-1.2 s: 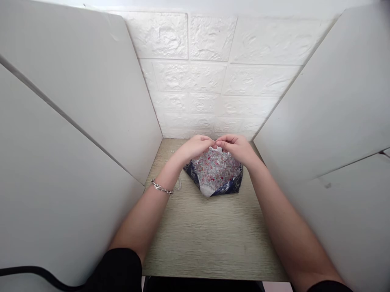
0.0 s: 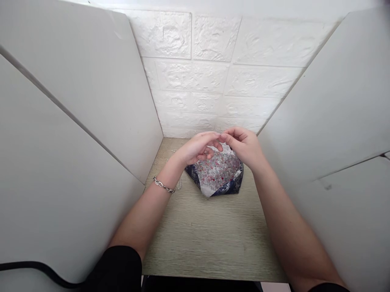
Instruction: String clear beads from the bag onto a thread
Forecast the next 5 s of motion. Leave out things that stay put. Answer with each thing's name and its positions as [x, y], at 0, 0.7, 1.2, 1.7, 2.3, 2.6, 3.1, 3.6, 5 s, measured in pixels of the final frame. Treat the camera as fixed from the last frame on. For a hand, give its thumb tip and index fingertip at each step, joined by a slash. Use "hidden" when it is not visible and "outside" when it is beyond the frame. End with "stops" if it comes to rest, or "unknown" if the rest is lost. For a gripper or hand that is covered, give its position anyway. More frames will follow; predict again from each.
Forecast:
left hand: [221, 134]/[224, 142] [220, 132]/[220, 137] [218, 128]/[220, 134] [219, 135]/[219, 139] [220, 142]/[221, 148] [220, 142]/[218, 147] [219, 142]/[219, 147] [221, 141]/[216, 148] [224, 137]/[226, 145]
right hand: [221, 136]/[220, 139] [226, 161]/[224, 164] [223, 160]/[222, 164] [223, 159]/[220, 161] [223, 139]/[220, 139] [221, 140]/[219, 140] [222, 140]/[220, 140] [220, 141]/[218, 142] [228, 132]/[229, 136]

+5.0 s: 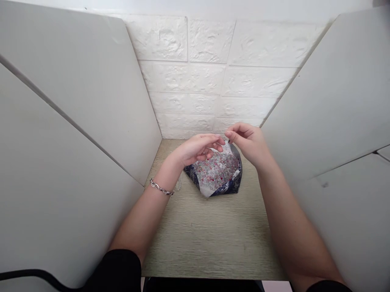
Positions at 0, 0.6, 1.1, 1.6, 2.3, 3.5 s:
thin beading thread: [224, 136] [234, 130] [224, 126] [212, 126] [204, 128] [221, 133]
small clear bead: [219, 140] [209, 133] [199, 125] [178, 124] [168, 124] hidden
left hand: [222, 137]/[224, 145] [215, 132]/[217, 138] [204, 116]/[206, 126] [177, 99]/[186, 102] [169, 101]/[174, 86] [213, 134]/[220, 138]
right hand: [225, 133]/[226, 137] [261, 112]/[261, 118] [260, 117]/[261, 124] [254, 129]/[255, 131] [249, 134]/[251, 135] [224, 131]/[226, 134]

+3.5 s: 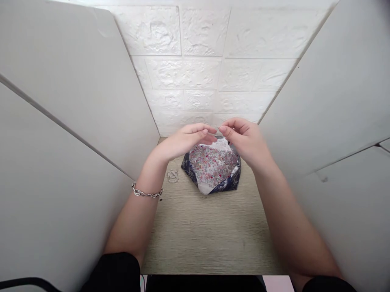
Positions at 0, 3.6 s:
right hand: [220, 128]/[223, 130] [217, 159]/[213, 163]

